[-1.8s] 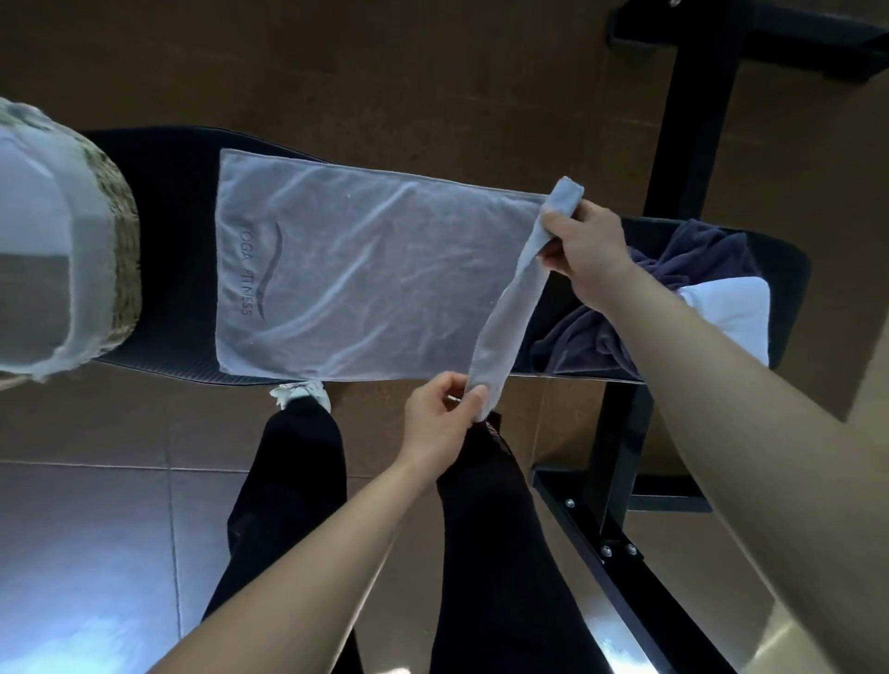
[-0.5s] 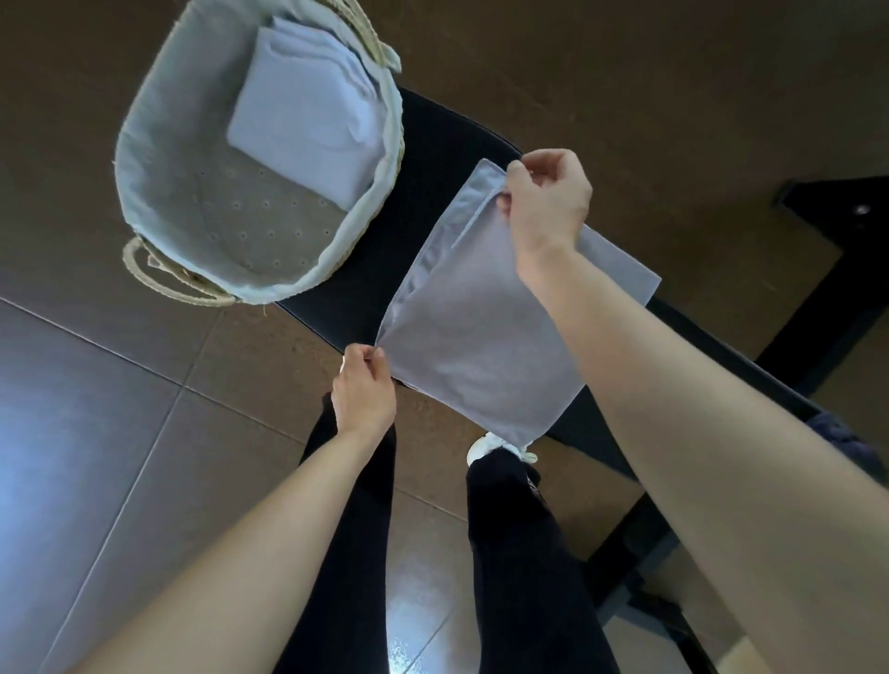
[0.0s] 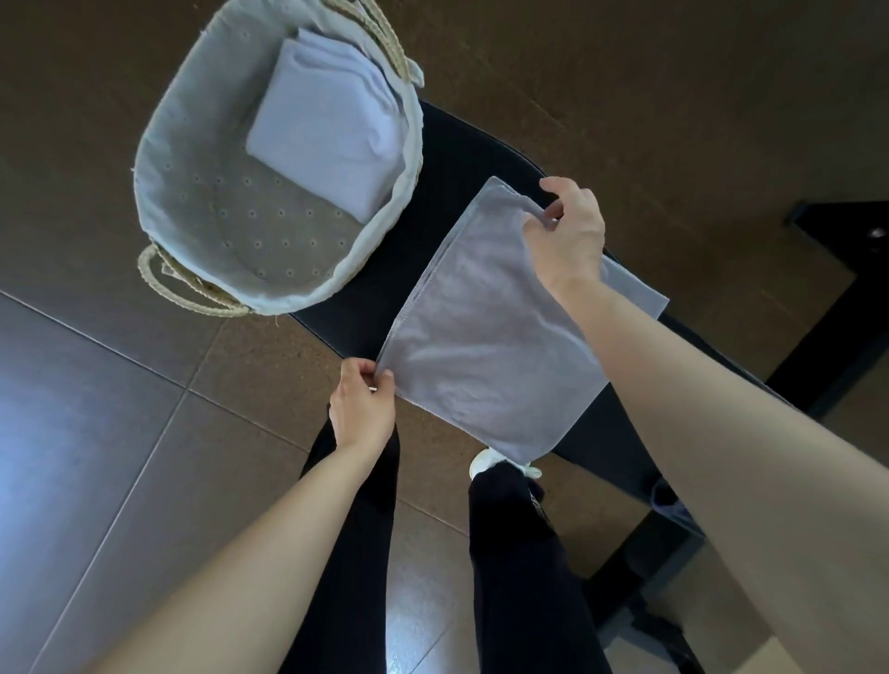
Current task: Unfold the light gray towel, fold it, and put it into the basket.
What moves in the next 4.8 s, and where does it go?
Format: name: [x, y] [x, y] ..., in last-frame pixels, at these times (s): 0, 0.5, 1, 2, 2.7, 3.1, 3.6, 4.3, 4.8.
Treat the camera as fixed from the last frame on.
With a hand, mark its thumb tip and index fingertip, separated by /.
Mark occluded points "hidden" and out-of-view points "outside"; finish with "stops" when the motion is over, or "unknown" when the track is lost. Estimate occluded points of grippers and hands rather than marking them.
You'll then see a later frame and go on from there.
light gray towel: [503, 322] [494, 313] [501, 308] [573, 341] [588, 362] [594, 391] [612, 380] stops
left hand: [379, 368]/[373, 370] [368, 366]/[365, 366] [392, 344]/[360, 325] [519, 448]/[519, 445] [450, 346]/[445, 352] [470, 398]/[466, 419] [558, 292]/[558, 317] [566, 384]/[602, 353] [575, 414]/[640, 336]
right hand: [529, 215]/[541, 182] [521, 167]/[517, 174] [568, 317]/[603, 290] [524, 477]/[525, 443] [567, 498]/[563, 488] [625, 485]/[620, 477] [690, 419]/[687, 419] [668, 404]/[709, 374] [665, 419]/[668, 418]

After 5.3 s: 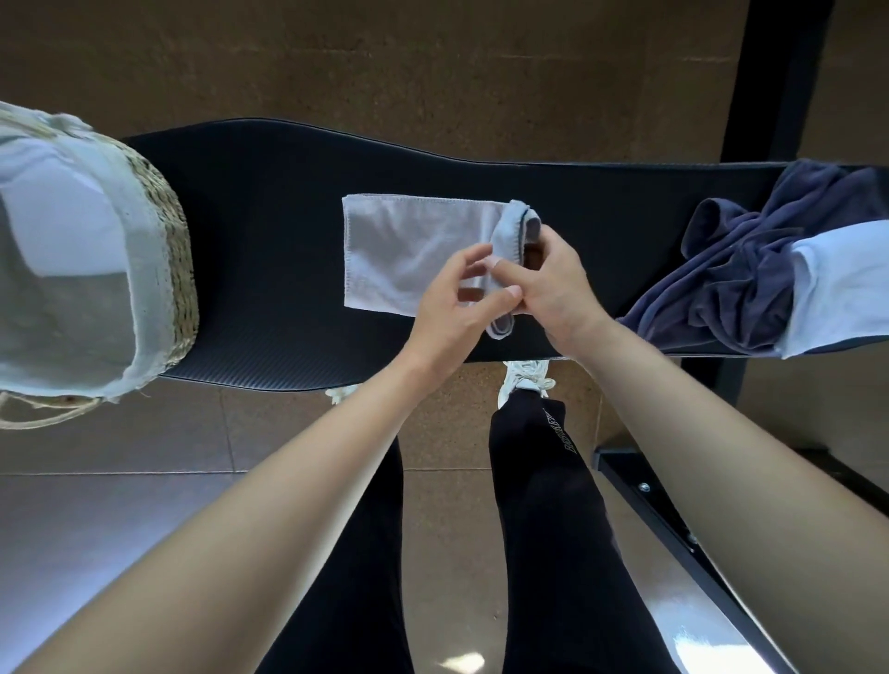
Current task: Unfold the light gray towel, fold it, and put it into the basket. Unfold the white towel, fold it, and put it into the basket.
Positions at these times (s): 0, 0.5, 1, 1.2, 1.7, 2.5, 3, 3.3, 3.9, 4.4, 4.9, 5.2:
light gray towel: [438, 254] [411, 252] [412, 251] [414, 249] [412, 263] [76, 301] [82, 305] [69, 295] [77, 308] [97, 313] [86, 303] [76, 320]
left hand: [518, 287]/[494, 249] [383, 257]/[386, 253] [382, 249]/[382, 229] [398, 274]/[387, 218] [384, 284]/[330, 250] [59, 333]/outside outside [68, 328]/[47, 309] [95, 338]/[51, 314] [143, 328]/[46, 272] [75, 325]/[54, 290] [247, 370]/[257, 360]
right hand: [492, 260]/[500, 247] [426, 255]/[428, 213] [427, 304]/[426, 220] [429, 307]/[427, 225] [432, 283]/[456, 268] [111, 288]/[77, 262] [82, 277]/[59, 249] [78, 289]/[65, 283] [92, 299]/[65, 261] [108, 289]/[99, 302] [140, 329]/[113, 327] [388, 345]/[374, 342]

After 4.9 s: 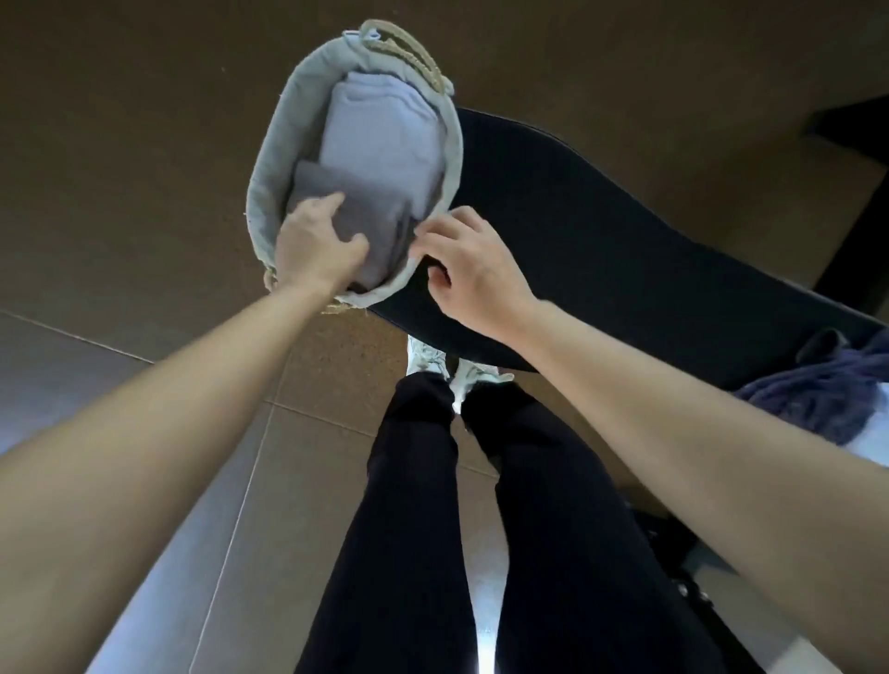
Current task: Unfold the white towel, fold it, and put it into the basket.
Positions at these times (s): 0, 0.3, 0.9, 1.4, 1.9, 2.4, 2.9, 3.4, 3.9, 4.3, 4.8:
light gray towel: [364, 222] [343, 228] stops
white towel: [875, 431] [875, 431] [875, 431] [881, 417] outside outside outside [884, 382] [848, 378] [813, 358] [827, 320]
left hand: [361, 239]/[340, 201] [510, 330]/[519, 326] [854, 437]/[859, 431] [872, 432]/[862, 416] outside outside [881, 429]/outside outside [854, 413]/[850, 419] [789, 301]/[794, 312] [817, 252]/[770, 237]
right hand: [445, 267]/[422, 257] [627, 352]/[620, 346] outside [863, 434]/[874, 439] outside outside outside outside [883, 426]/[865, 420] outside outside

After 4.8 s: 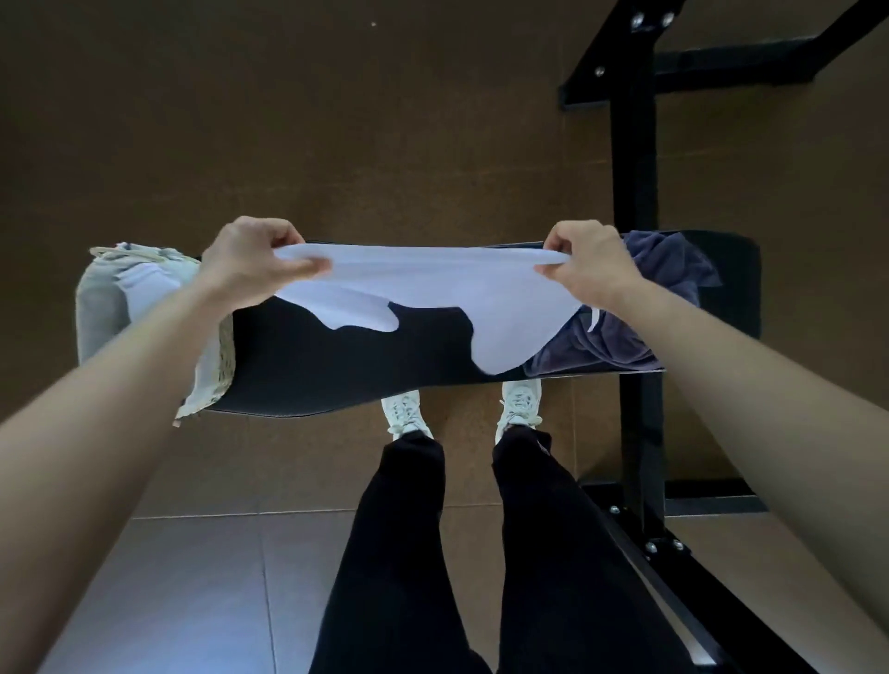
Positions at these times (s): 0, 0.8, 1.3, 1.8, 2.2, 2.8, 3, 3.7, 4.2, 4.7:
white towel: [438, 282] [396, 306] [398, 309] [408, 311] [404, 313] [398, 312] [394, 312] [339, 325] [296, 332] [299, 332]
left hand: [333, 260]/[299, 266] [308, 385]/[313, 381] [421, 355]/[406, 311] [431, 379]/[422, 318] [418, 377]/[404, 300] [560, 303]/[520, 306] [516, 335]/[514, 334] [426, 385]/[430, 380] [297, 393]/[311, 405] [268, 391]/[284, 405]
right hand: [535, 265]/[548, 259] [519, 366]/[488, 354] [489, 346]/[486, 296] [496, 356]/[507, 308] [544, 267]/[567, 250] [526, 256]/[521, 265] [524, 242]/[517, 248] [378, 240]/[387, 253] [281, 258]/[299, 267] [281, 270]/[275, 268]

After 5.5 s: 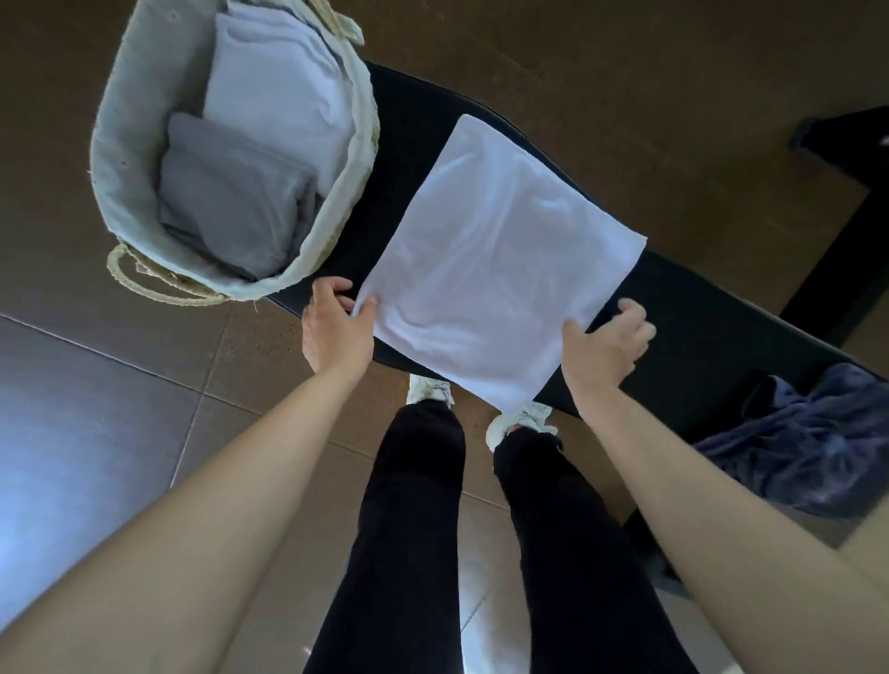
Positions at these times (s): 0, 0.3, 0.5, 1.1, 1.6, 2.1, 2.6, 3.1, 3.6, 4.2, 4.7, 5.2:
white towel: [493, 261] [510, 262] [559, 275] [573, 317] [604, 315] [622, 318] [667, 346] [625, 320] [618, 326] [624, 361] [646, 323] [640, 313]
left hand: [369, 296]/[349, 287] [375, 298]/[363, 300] [422, 327]/[411, 331] [472, 401]/[467, 401] [529, 358]/[520, 380] [525, 286]/[525, 290] [676, 282]/[662, 304] [563, 308]/[544, 293] [565, 388]/[544, 395] [528, 386]/[522, 377] [581, 295]/[574, 308] [597, 297]/[552, 269]
right hand: [572, 324]/[616, 309] [581, 328]/[583, 333] [644, 321]/[643, 328] [627, 402]/[648, 374] [529, 389]/[528, 392] [579, 395]/[591, 423] [631, 412]/[656, 445] [643, 393]/[658, 381] [613, 390]/[617, 393] [623, 422]/[617, 391] [652, 320]/[649, 326] [646, 316]/[678, 270]

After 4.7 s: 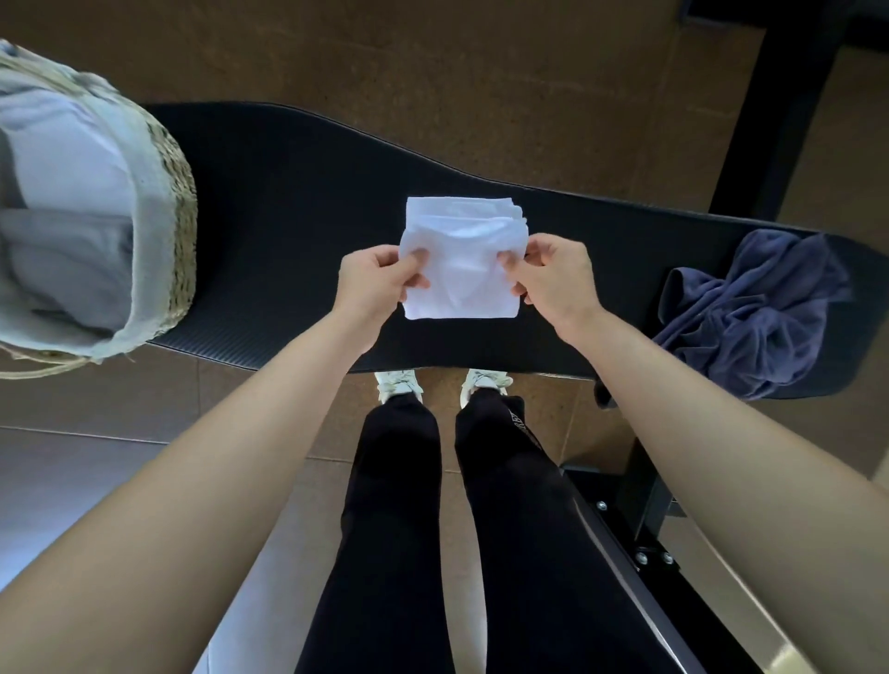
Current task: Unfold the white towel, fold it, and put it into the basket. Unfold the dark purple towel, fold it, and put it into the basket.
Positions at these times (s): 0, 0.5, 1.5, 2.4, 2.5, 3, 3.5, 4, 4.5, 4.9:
white towel: [464, 260] [466, 252] [323, 324] outside outside outside outside outside hidden hidden
dark purple towel: [750, 314] [750, 314] [750, 314] [750, 314] [750, 314] [750, 314] [750, 314] [750, 314] [750, 314] [768, 323]
left hand: [421, 252]/[423, 267] [445, 249]/[405, 235] [341, 254]/[352, 284] outside outside [115, 225]/[45, 169] [111, 229]/[59, 189] [399, 295]/[405, 288] [686, 332]/[676, 309] [736, 355]/[694, 313]
right hand: [505, 253]/[508, 260] [501, 252]/[517, 195] [347, 300]/[374, 277] [29, 128]/outside [50, 130]/[13, 93] [95, 233]/[46, 160] [76, 188]/[29, 132] [475, 296]/[483, 277] [761, 362]/[807, 344] [738, 375]/[734, 370]

